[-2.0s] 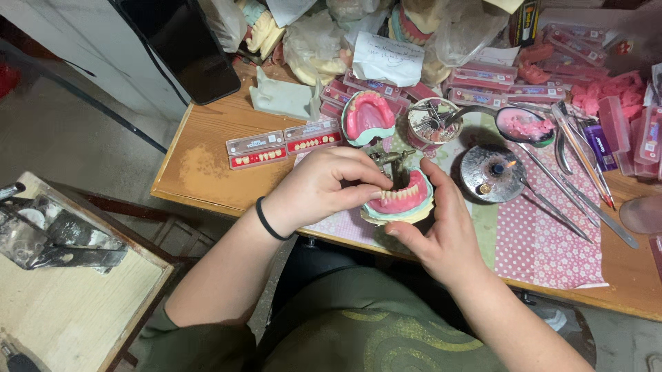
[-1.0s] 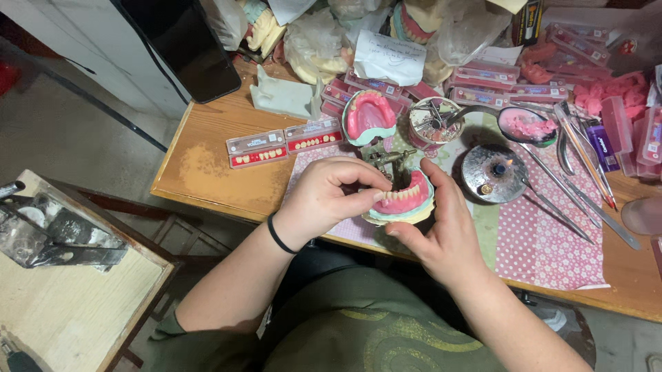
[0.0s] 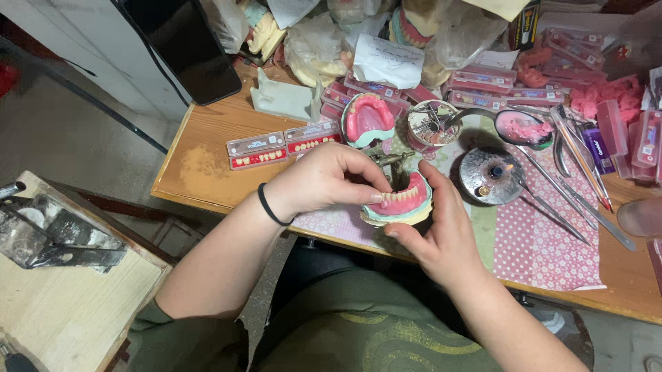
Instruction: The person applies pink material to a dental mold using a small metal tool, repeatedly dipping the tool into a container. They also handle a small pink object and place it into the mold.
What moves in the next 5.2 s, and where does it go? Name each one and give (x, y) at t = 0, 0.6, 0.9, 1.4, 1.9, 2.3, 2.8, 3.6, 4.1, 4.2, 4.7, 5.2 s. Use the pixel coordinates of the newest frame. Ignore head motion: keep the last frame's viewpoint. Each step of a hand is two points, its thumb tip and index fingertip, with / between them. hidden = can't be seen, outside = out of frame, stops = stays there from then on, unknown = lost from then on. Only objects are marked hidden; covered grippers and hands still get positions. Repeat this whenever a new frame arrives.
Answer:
hinged dental articulator with pink denture molds: (384, 164) (383, 166) (387, 170) (396, 176) stops
left hand: (382, 203)/(389, 192) (374, 211)/(389, 180) (383, 239)/(392, 179) (406, 232)/(418, 206) (408, 203)/(352, 99) (417, 187)/(379, 107) (414, 187)/(379, 108) (415, 188)/(380, 107) (416, 188)/(380, 108) (417, 187)/(380, 107) (416, 186)/(380, 108) (394, 165)/(366, 110)
right hand: (384, 232)/(425, 167) (387, 232)/(423, 167) (398, 254)/(421, 177) (416, 240)/(424, 186) (417, 236)/(423, 212) (416, 229)/(419, 218) (416, 227)/(418, 221) (415, 227)/(419, 222) (415, 228)/(420, 220) (415, 229)/(418, 219) (414, 230)/(421, 216) (406, 246)/(449, 168)

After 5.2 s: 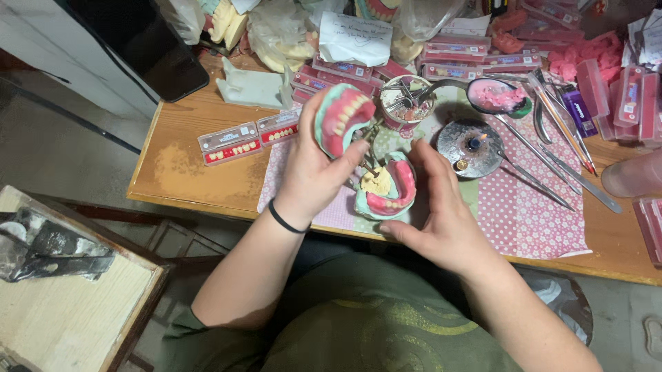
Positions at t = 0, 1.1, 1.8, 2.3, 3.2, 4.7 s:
hinged dental articulator with pink denture molds: (368, 154) (362, 160) (387, 163) (400, 162) (413, 198) (409, 200)
slim metal wax carving tool: (539, 185) (539, 185) (526, 181) (555, 191) (542, 173) (500, 190)
left hand: (364, 147)/(329, 93) (365, 144)/(343, 89) (397, 153)/(389, 90) (417, 140)/(402, 87) (435, 175)/(443, 130) (433, 170)/(443, 129)
right hand: (385, 229)/(421, 146) (364, 232)/(410, 143) (539, 195)/(538, 193) (534, 178)/(551, 172) (536, 169)/(522, 159) (500, 193)/(480, 180)

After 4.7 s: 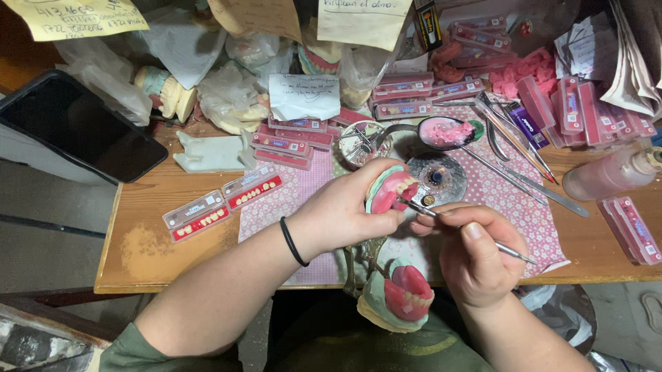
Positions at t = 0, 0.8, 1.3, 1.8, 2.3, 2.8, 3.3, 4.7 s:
hinged dental articulator with pink denture molds: (385, 249) (384, 251) (384, 252) (383, 254) (379, 260) (376, 263) (377, 256) (382, 256)
slim metal wax carving tool: (468, 230) (456, 228) (451, 263) (469, 271) (388, 218) (379, 217) (511, 103) (494, 208)
left hand: (401, 218)/(404, 171) (400, 221)/(408, 169) (393, 223)/(404, 176) (393, 232)/(403, 179) (395, 241)/(402, 177) (392, 240)/(399, 180) (389, 233)/(397, 183) (390, 235)/(401, 182)
right hand: (469, 230)/(448, 219) (460, 225)/(437, 218) (444, 249)/(421, 236) (451, 258)/(432, 238) (393, 212)/(390, 210) (385, 205)/(385, 206) (486, 128)/(502, 111) (503, 201)/(481, 191)

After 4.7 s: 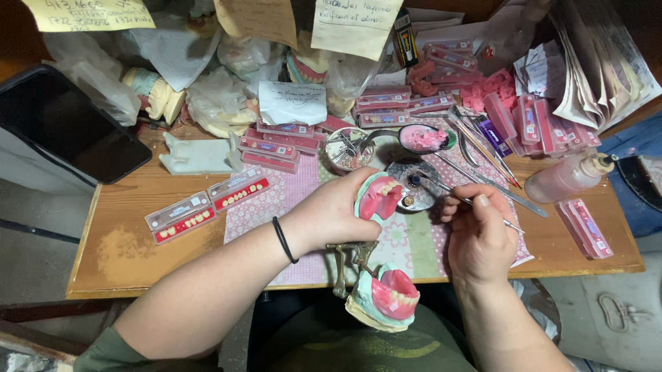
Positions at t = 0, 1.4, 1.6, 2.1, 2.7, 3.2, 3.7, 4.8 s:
slim metal wax carving tool: (471, 203) (472, 202) (471, 201) (423, 227) (423, 226) (430, 229) stops
left hand: (377, 230)/(387, 181) (374, 226)/(377, 194) (374, 225)/(377, 193) (376, 225)/(382, 192) (375, 224)/(380, 191) (375, 226)/(384, 191) (376, 227)/(378, 196) (373, 227)/(377, 196)
right hand: (478, 198)/(458, 190) (479, 201)/(460, 192) (479, 202)/(460, 192) (434, 238)/(417, 223) (435, 235)/(419, 223) (435, 238)/(417, 219) (430, 231)/(413, 222) (426, 226)/(410, 223)

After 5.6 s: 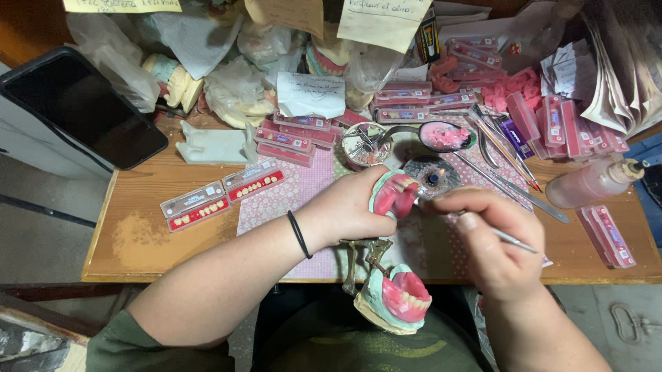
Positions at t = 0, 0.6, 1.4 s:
hinged dental articulator with pink denture molds: (383, 250) (381, 247) (359, 248)
slim metal wax carving tool: (474, 224) (523, 174) (487, 203)
left hand: (389, 227)/(399, 190) (389, 225)/(389, 197) (369, 228)/(378, 182)
right hand: (464, 216)/(442, 206) (522, 173)/(509, 163) (489, 207)/(486, 202)

